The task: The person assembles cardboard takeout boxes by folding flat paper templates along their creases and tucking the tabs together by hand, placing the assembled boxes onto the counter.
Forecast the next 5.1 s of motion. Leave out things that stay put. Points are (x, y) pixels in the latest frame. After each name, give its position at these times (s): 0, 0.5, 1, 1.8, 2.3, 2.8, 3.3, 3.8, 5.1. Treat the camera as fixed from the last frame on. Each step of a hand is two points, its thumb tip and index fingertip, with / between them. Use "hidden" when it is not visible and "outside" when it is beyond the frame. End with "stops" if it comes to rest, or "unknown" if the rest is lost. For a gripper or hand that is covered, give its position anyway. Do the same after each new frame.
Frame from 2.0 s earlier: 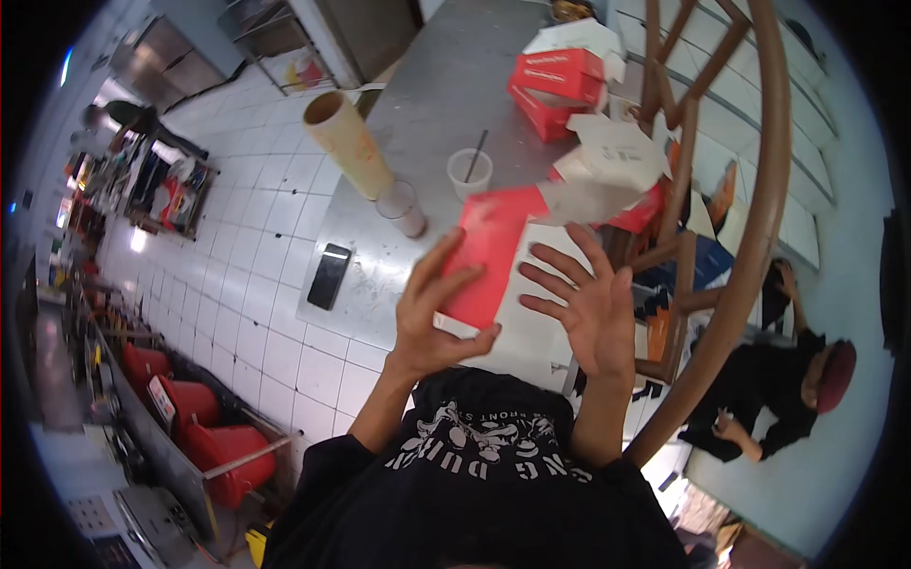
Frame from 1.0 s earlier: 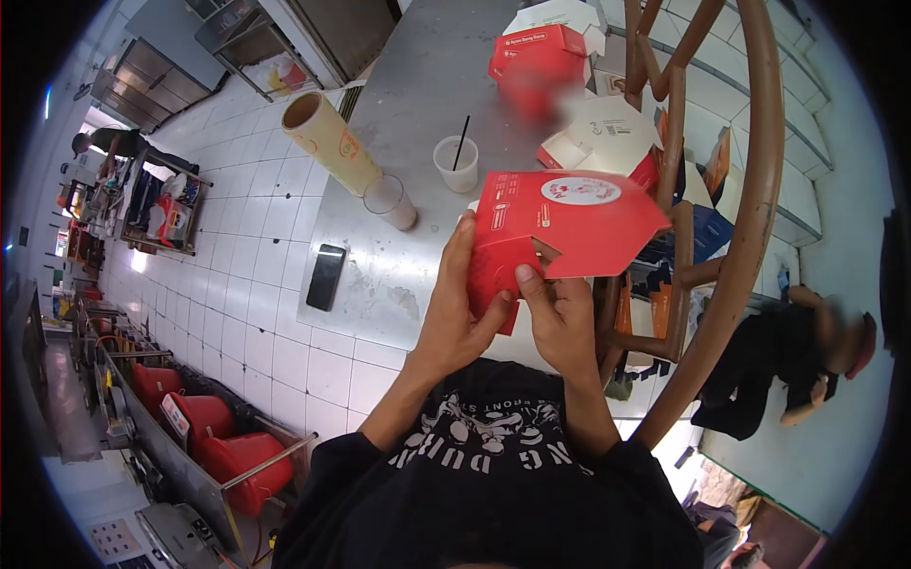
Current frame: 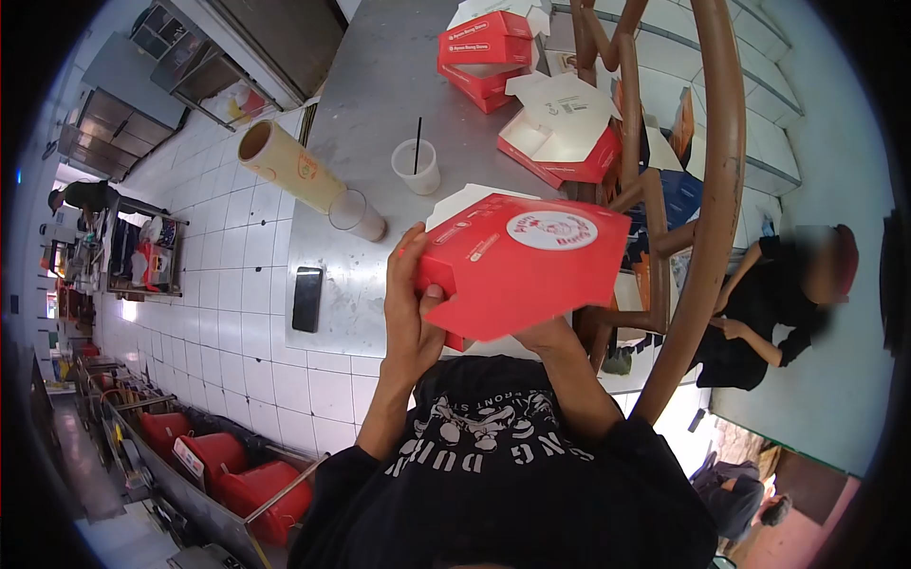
red and white takeout box: (517, 267) (457, 252) (467, 272) (396, 241) (393, 245) (426, 202) (445, 218) (441, 225) (406, 251)
left hand: (443, 284)/(428, 233) (413, 284)/(376, 242) (408, 288)/(389, 235) (339, 262)/(360, 236) (332, 255)/(356, 229) (302, 264)/(320, 224) (327, 296)/(335, 237) (333, 306)/(334, 242) (291, 298)/(315, 249)
right hand: (473, 292)/(478, 254) (567, 235)/(588, 212) (530, 256)/(540, 213) (454, 317)/(473, 244) (460, 311)/(475, 238) (527, 247)/(553, 214) (443, 302)/(414, 245) (448, 301)/(444, 288) (490, 281)/(500, 226)

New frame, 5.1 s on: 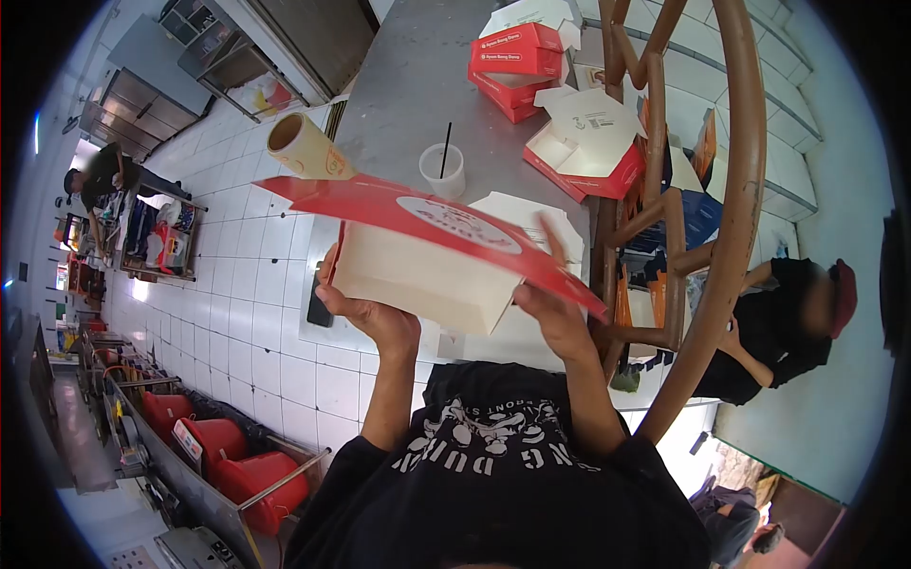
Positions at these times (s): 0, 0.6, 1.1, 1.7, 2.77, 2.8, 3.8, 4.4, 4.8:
red and white takeout box: (431, 253) (569, 88) (565, 129) stops
red and white takeout box: (520, 327) (520, 327) (510, 280) (480, 300) (443, 239) (442, 231) (412, 223) (376, 226) (368, 232)
left hand: (316, 290)/(343, 244) (402, 254)/(423, 247) (460, 323)/(436, 302) (469, 321)/(460, 298) (456, 291)/(450, 262) (450, 285)/(446, 261) (362, 262)/(388, 238) (352, 261)/(376, 235) (360, 267)/(393, 244)
right hand: (515, 288)/(528, 235) (608, 125)/(619, 129) (560, 290)/(585, 273) (562, 311)/(570, 291) (577, 283)/(575, 248) (571, 284)/(576, 246) (533, 296)/(539, 269) (511, 310)/(508, 257) (481, 298)/(490, 251)

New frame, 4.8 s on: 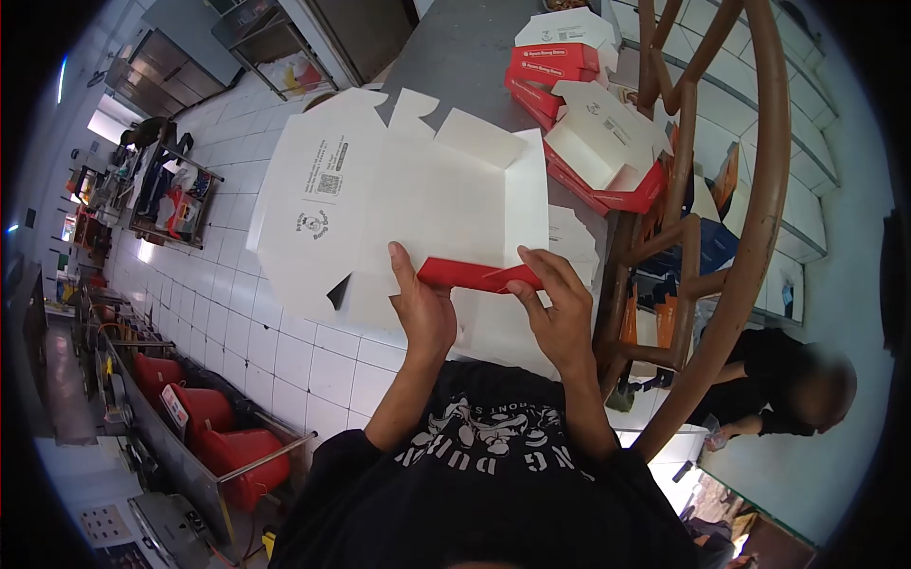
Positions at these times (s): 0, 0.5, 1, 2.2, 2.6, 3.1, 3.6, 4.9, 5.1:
red and white takeout box: (413, 213) (431, 194) (421, 194) (549, 266) (544, 275) (545, 262) (540, 265) (502, 223) (511, 216)
left hand: (388, 250)/(422, 233) (477, 275)/(448, 248) (464, 265)/(445, 250) (536, 294)/(534, 244) (522, 274)/(525, 253) (533, 299)/(496, 227) (522, 290)/(491, 225) (404, 244)/(399, 208) (436, 238)/(394, 200)
right hand: (504, 295)/(518, 251) (492, 303)/(496, 257) (512, 282)/(520, 261) (551, 304)/(549, 248) (540, 294)/(536, 262) (555, 271)/(557, 252) (547, 271)/(554, 262) (631, 249)/(652, 233) (598, 289)/(602, 252)

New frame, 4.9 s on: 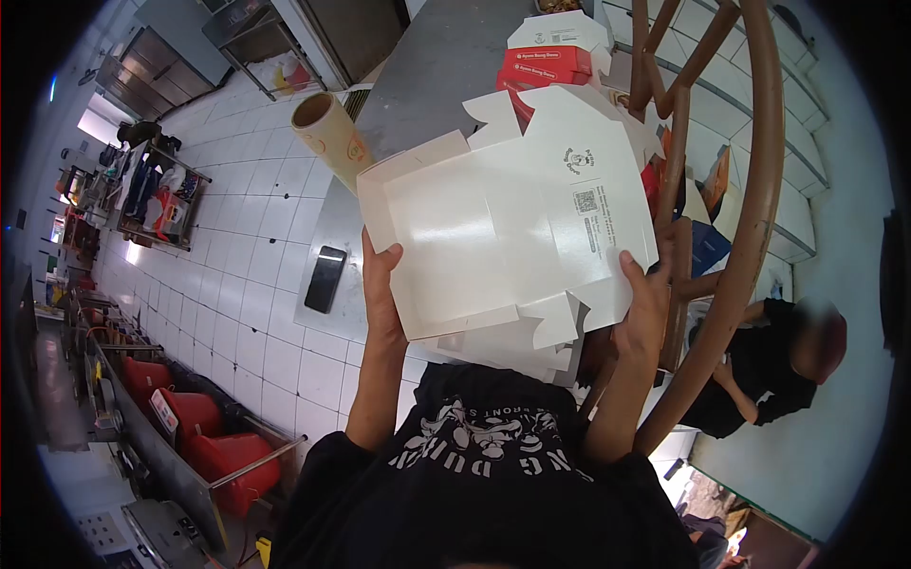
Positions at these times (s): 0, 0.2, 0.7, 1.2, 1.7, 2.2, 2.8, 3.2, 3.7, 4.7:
red and white takeout box: (498, 228) (507, 221) (466, 214) (515, 204) (541, 204) (526, 199) (522, 202) (530, 266) (567, 286) (561, 277)
left hand: (400, 248)/(394, 212) (433, 243)/(388, 203) (386, 226)/(380, 197) (406, 233)/(408, 199) (500, 269)/(443, 219) (518, 282)/(449, 213) (489, 281)/(421, 226) (514, 336)/(528, 315) (509, 290)/(511, 262) (501, 289)/(491, 231)
right hand: (626, 253)/(646, 236) (595, 293)/(597, 256) (561, 340)/(533, 327) (526, 285)/(532, 259) (539, 274)/(552, 247) (527, 279)/(522, 259) (562, 283)/(556, 255) (608, 249)/(580, 231) (531, 299)/(528, 277) (524, 299)/(533, 272)

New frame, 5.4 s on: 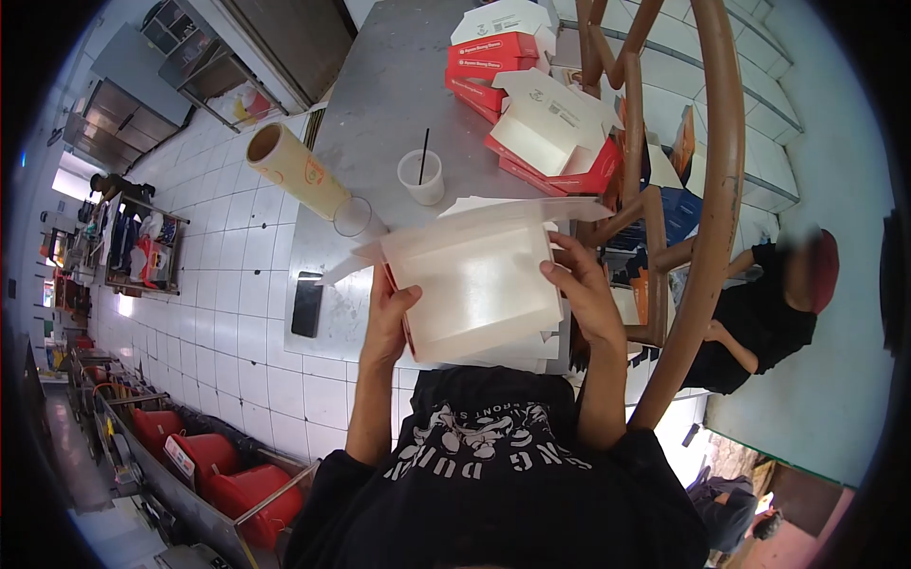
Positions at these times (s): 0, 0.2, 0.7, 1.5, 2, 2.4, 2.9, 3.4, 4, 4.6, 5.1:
red and white takeout box: (473, 282) (456, 294) (560, 115) (554, 121) stops
red and white takeout box: (520, 356) (520, 356) (520, 356) (520, 356) (495, 283) (494, 283) (504, 267) (510, 245) (440, 232) (436, 218) (368, 221)
left hand: (420, 288)/(409, 245) (410, 298)/(399, 253) (412, 285)/(414, 271) (445, 310)/(426, 290) (469, 329)/(444, 302) (454, 311)/(442, 291) (414, 287)/(426, 272) (408, 289)/(425, 278) (375, 271)/(397, 256) (414, 297)/(422, 274) (345, 307)/(374, 287)
right hand: (544, 263)/(544, 234) (524, 289)/(524, 250) (614, 137)/(633, 136) (613, 132)/(646, 133) (544, 311)/(561, 294) (547, 301)/(557, 283) (545, 285)/(539, 273) (533, 298)/(539, 285) (577, 272)/(592, 258) (512, 278)/(537, 257) (542, 265)/(546, 256)

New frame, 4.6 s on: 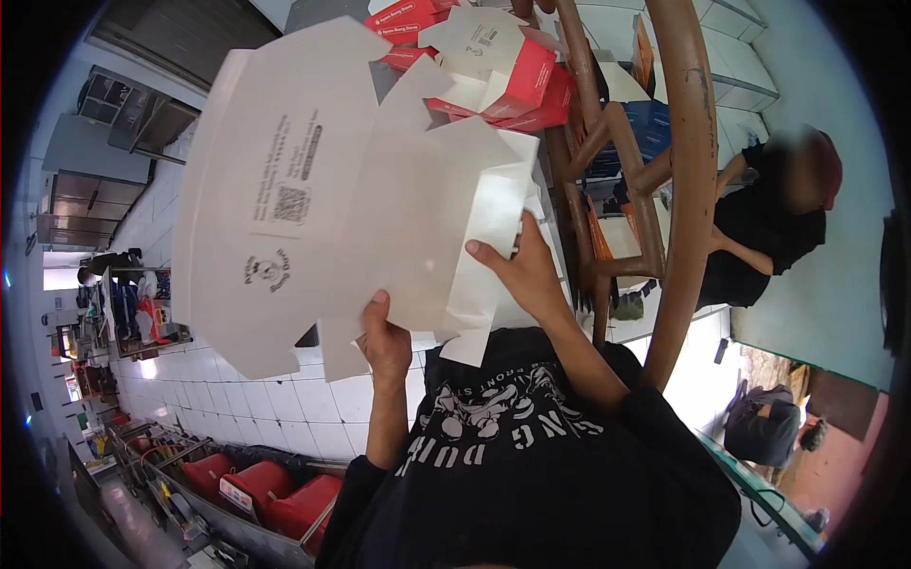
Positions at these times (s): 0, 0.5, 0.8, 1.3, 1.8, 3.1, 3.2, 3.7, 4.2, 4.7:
red and white takeout box: (363, 206) (300, 231) (336, 220) (325, 221) (305, 223) (302, 221) (299, 215) (348, 224) (413, 240) (425, 246)
left hand: (373, 292)/(377, 264) (307, 322)/(329, 293) (325, 310)/(352, 278) (322, 310)/(349, 279) (316, 285)/(332, 262) (375, 273)/(358, 254) (383, 274)/(357, 255) (311, 282)/(306, 239) (426, 282)/(412, 241) (453, 278)/(382, 224)
right hand: (474, 243)/(499, 212) (509, 218)/(514, 206) (476, 218)/(479, 202) (484, 213)/(486, 202) (451, 303)/(431, 247) (428, 277)/(426, 247) (426, 279)/(418, 245) (485, 239)/(461, 205) (448, 292)/(425, 244) (445, 267)/(434, 240)

